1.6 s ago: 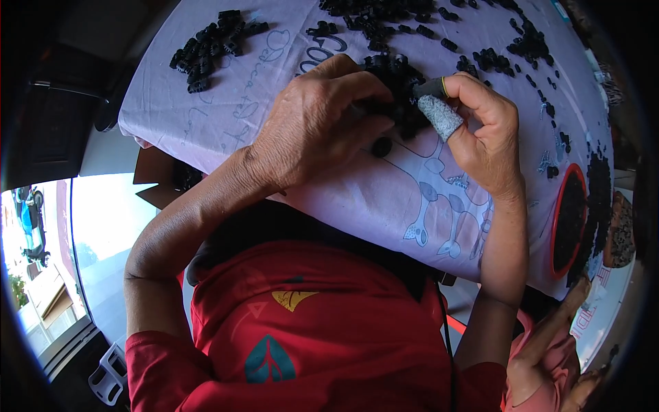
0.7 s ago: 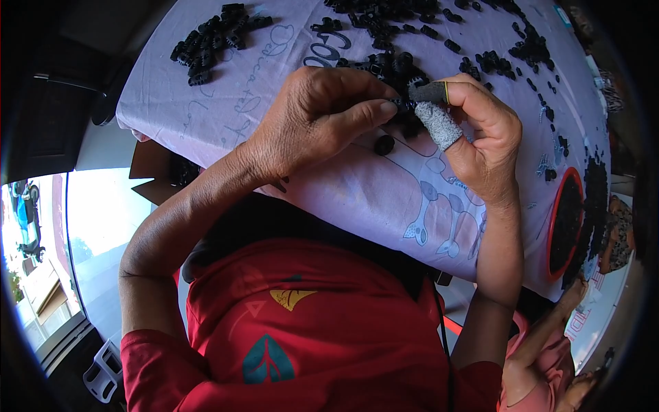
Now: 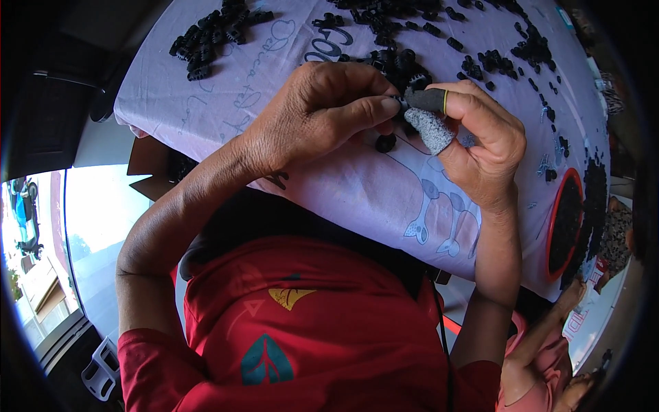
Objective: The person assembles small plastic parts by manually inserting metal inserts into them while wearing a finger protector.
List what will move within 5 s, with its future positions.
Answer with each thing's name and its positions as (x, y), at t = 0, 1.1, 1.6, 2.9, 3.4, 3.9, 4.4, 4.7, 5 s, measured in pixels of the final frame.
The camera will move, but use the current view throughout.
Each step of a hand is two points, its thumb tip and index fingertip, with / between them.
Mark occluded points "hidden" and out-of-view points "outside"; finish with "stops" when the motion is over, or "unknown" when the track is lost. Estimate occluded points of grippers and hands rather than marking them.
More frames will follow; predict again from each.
black cylindrical plastic socket: (399, 102) (381, 75) (385, 86) (392, 102) (393, 101) (392, 102) (397, 109) (398, 112) (399, 115)
left hand: (394, 107)/(398, 108) (368, 73)/(380, 77) (375, 88)/(384, 85) (382, 106)/(392, 97) (383, 105)/(391, 95) (386, 107)/(393, 98) (390, 114)/(396, 109) (391, 117)/(398, 111) (392, 119)/(398, 114)
right hand: (421, 116)/(427, 98) (439, 110)/(434, 94) (445, 131)/(430, 111) (445, 131)/(436, 112) (446, 133)/(430, 111) (436, 132)/(424, 114) (430, 118)/(424, 103) (427, 120)/(421, 107) (433, 122)/(425, 109)

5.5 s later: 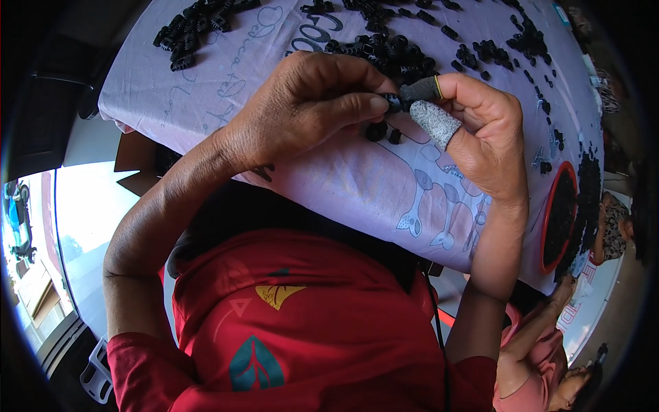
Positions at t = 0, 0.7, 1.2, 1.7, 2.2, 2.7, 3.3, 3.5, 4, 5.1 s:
black cylindrical plastic socket: (392, 102) (391, 101) (386, 100) (391, 94) (391, 100) (393, 89) (398, 92) (401, 90) (402, 88) (399, 95)
small black ribbed insert: (406, 105) hidden hidden hidden hidden hidden (417, 91) (418, 93) (411, 91) (412, 95)
left hand: (384, 106)/(390, 102) (381, 106)/(384, 97) (377, 104)/(383, 95) (382, 101)/(387, 90) (381, 102)/(386, 94) (386, 94)/(388, 84) (393, 100)/(398, 88) (394, 100)/(401, 90) (389, 84)/(397, 78) (395, 100)/(403, 91)
right hand: (428, 112)/(419, 99) (414, 109)/(412, 99) (414, 103)/(412, 97) (418, 97)/(414, 94) (410, 103)/(413, 104) (414, 90)/(415, 90) (437, 98)/(427, 86) (437, 99)/(428, 89) (431, 97)/(425, 86) (435, 101)/(426, 88)

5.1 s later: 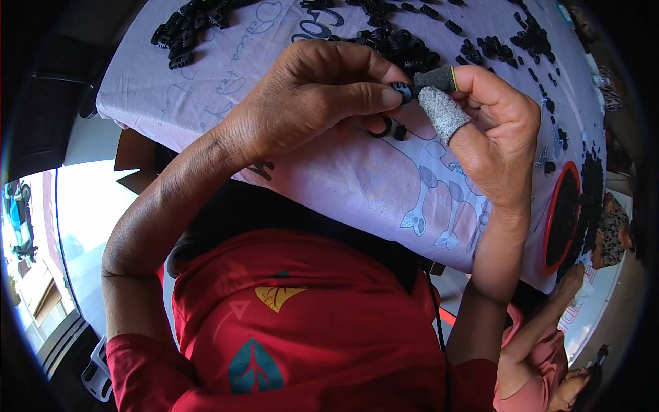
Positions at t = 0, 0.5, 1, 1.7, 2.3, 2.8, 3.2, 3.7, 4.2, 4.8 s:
black cylindrical plastic socket: (402, 92) (398, 98) (400, 89) (407, 82) (410, 78) (411, 76) (405, 69) (402, 78) (399, 77) (401, 92)
left hand: (397, 97)/(406, 88) (394, 103)/(399, 96) (397, 95)/(400, 87) (404, 91)/(402, 88) (402, 87)/(402, 90) (407, 81)/(402, 89) (399, 78)/(403, 84) (396, 87)/(401, 83) (393, 87)/(398, 83) (389, 102)/(398, 95)
right hand: (439, 99)/(430, 85) (421, 107)/(421, 101) (419, 94)/(419, 84) (433, 102)/(425, 72) (412, 109)/(419, 68) (414, 107)/(416, 67) (424, 105)/(421, 64) (425, 100)/(416, 64) (429, 103)/(415, 66) (432, 104)/(423, 84)

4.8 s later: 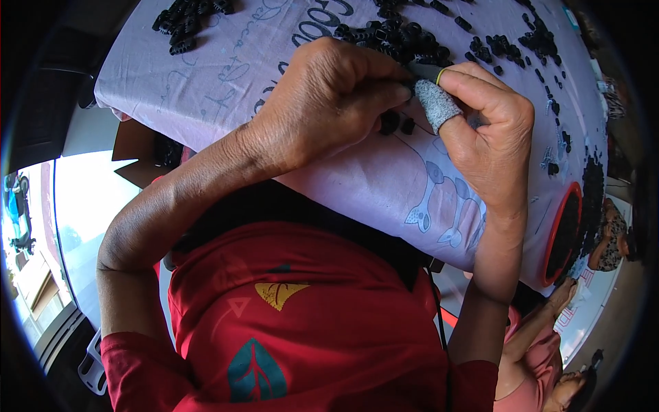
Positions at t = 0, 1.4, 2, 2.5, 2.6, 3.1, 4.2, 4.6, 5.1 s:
black cylindrical plastic socket: (410, 84) (414, 74) (410, 75) (409, 74) (405, 68) (388, 52) (398, 78) (398, 79) (366, 94)
small black ribbed insert: hidden (421, 69) (420, 70) (430, 76) (442, 76) hidden hidden hidden hidden
left hand: (397, 94)/(406, 88) (410, 82)/(414, 85) (404, 80)/(405, 84) (405, 78)/(413, 76) (401, 74)/(409, 69) (383, 59)/(390, 54) (387, 85)/(404, 75) (387, 84)/(409, 73) (357, 97)/(372, 82)
right hand: (441, 98)/(432, 77) (446, 86)/(436, 58) (450, 94)/(433, 60) (456, 89)/(449, 68) (463, 89)/(459, 74) (444, 97)/(442, 76) (426, 98)/(428, 72) (445, 101)/(439, 70) (445, 114)/(437, 87)

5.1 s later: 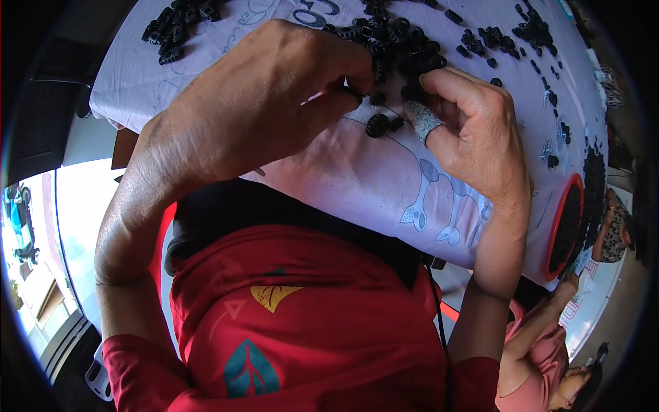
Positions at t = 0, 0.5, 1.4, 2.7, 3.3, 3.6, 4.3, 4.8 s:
black cylindrical plastic socket: (352, 95) hidden hidden (372, 92) (374, 82) (379, 85) (371, 68) (374, 74)
left hand: (343, 98)/(358, 82) (327, 67)/(342, 65) (344, 105)/(351, 89) (370, 65)/(382, 81) (365, 76)/(385, 72) (366, 79)/(383, 73) (356, 56)/(378, 58) (359, 63)/(379, 65)
right hand: (436, 110)/(426, 84) (439, 116)/(428, 95) (413, 109)/(409, 87) (417, 108)/(416, 89) (421, 99)/(424, 86) (412, 97)/(419, 85) (440, 107)/(435, 87) (441, 116)/(436, 97)

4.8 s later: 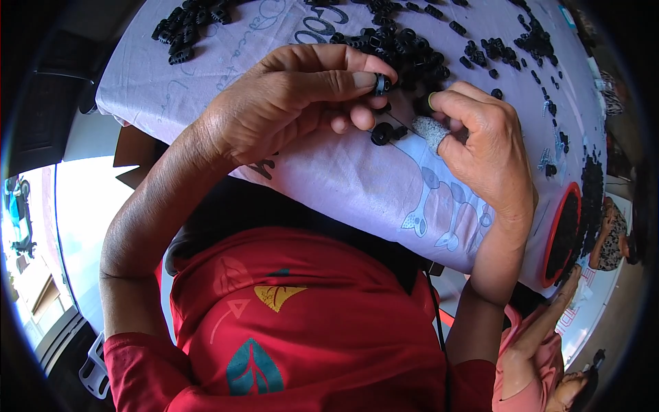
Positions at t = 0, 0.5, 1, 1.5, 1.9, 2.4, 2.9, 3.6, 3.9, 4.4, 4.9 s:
black cylindrical plastic socket: (382, 83) (391, 102) (390, 99) (392, 99) (387, 91) (391, 100) (392, 106) (392, 106) (390, 109) (390, 110) (398, 99)
small black ribbed insert: hidden (408, 106) (404, 99) (405, 93) (414, 87) (405, 107) (402, 111) hidden hidden hidden hidden
left hand: (369, 73)/(387, 75) (381, 94)/(396, 93) (378, 93)/(393, 93) (380, 91)/(395, 92) (378, 85)/(393, 86) (383, 95)/(393, 95) (382, 103)/(392, 100) (383, 105)/(390, 102) (385, 108)/(388, 106) (388, 115)/(392, 108) (390, 101)/(393, 93)
right hand: (444, 125)/(439, 107) (423, 120)/(424, 94) (414, 113)/(415, 84) (415, 110)/(413, 83) (429, 104)/(423, 79) (418, 117)/(419, 92) (419, 121)/(418, 103) (418, 118)/(418, 102) (418, 122)/(410, 106) (417, 123)/(405, 109) (420, 109)/(415, 84)

